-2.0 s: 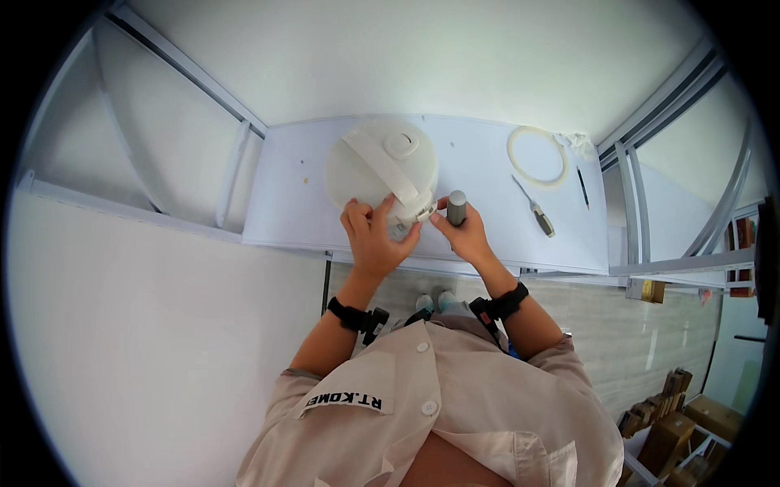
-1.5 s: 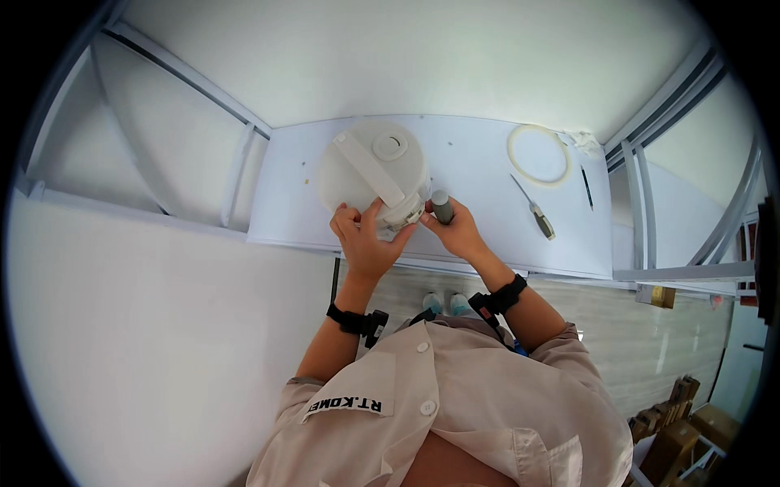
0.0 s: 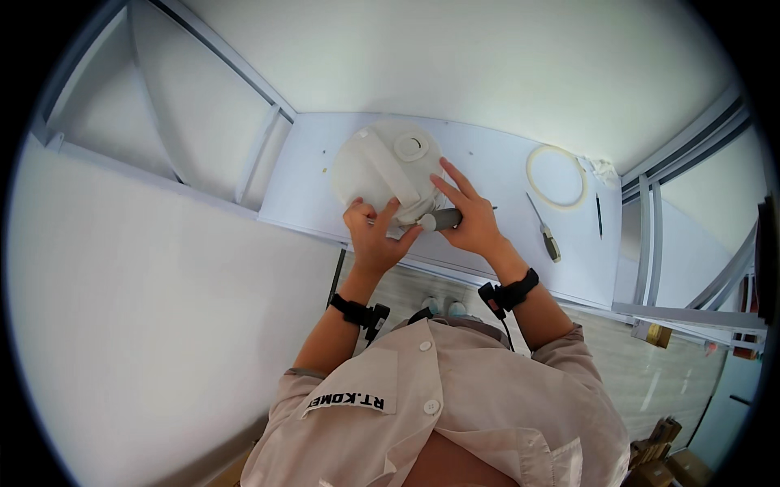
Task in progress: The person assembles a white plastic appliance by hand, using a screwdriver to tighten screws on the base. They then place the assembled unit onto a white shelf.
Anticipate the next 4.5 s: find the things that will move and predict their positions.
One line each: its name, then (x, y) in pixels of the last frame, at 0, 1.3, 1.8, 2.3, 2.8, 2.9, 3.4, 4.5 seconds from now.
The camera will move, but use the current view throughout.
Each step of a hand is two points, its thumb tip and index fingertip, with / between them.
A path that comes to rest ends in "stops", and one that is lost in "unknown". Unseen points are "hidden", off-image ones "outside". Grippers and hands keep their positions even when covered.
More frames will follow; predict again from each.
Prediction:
large grey-handled screwdriver with black shaft: (446, 218) (450, 212) (453, 213) (449, 204) (450, 200) (451, 198) (453, 191) (448, 195)
left hand: (417, 229)/(396, 202) (430, 225)/(406, 199) (430, 224)/(408, 201) (431, 220)/(409, 196) (431, 216)/(410, 194) (431, 215)/(410, 194) (425, 212)/(407, 191) (422, 210)/(398, 184)

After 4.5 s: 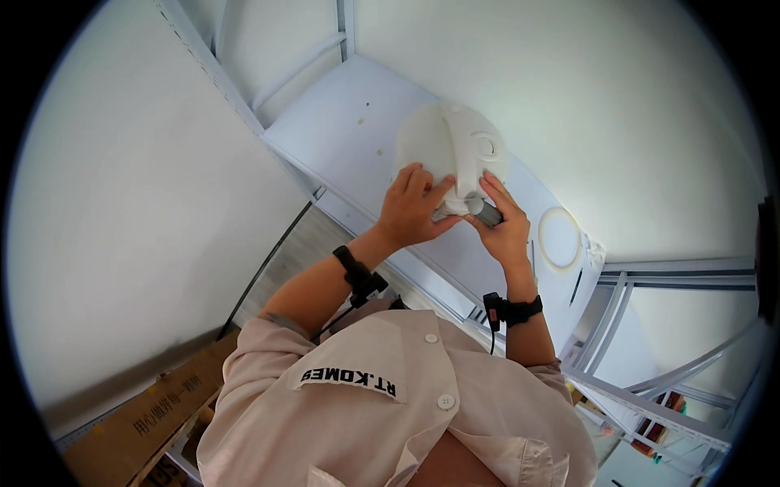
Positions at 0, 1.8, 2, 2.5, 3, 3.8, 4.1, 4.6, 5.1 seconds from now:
large grey-handled screwdriver with black shaft: (486, 213) (539, 305) (533, 304) (526, 304) (521, 301) (485, 291) (472, 288) stops
left hand: (456, 214)/(451, 180) (479, 224)/(486, 226) (478, 227)/(486, 230) (472, 227)/(478, 231) (464, 234)/(469, 241) (448, 219)/(454, 220) stops
right hand: (465, 216)/(480, 181) (531, 316)/(547, 302) (522, 315)/(541, 301) (511, 317)/(532, 304) (506, 312)/(524, 298) (480, 318)/(498, 297) (464, 318)/(483, 292) stops

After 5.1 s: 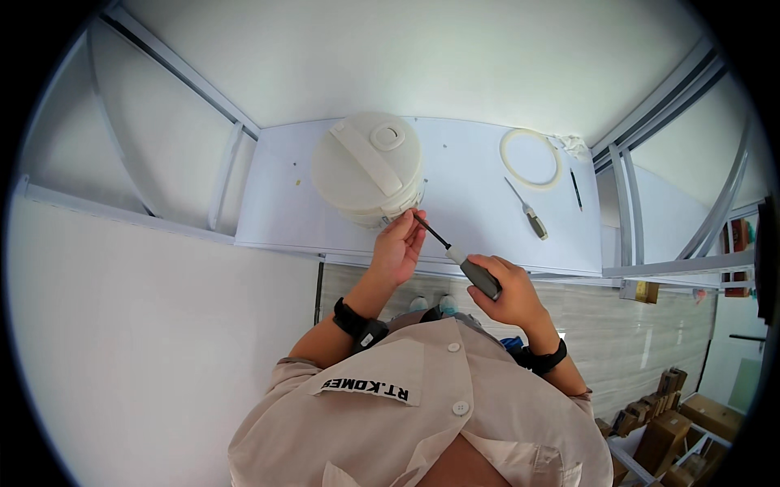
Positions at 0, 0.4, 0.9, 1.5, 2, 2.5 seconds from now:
left hand: (407, 212)/(412, 211) (410, 215)/(415, 212) (415, 218)/(418, 216) (416, 216)/(421, 214) (419, 214)/(421, 217) (423, 216)/(428, 220)

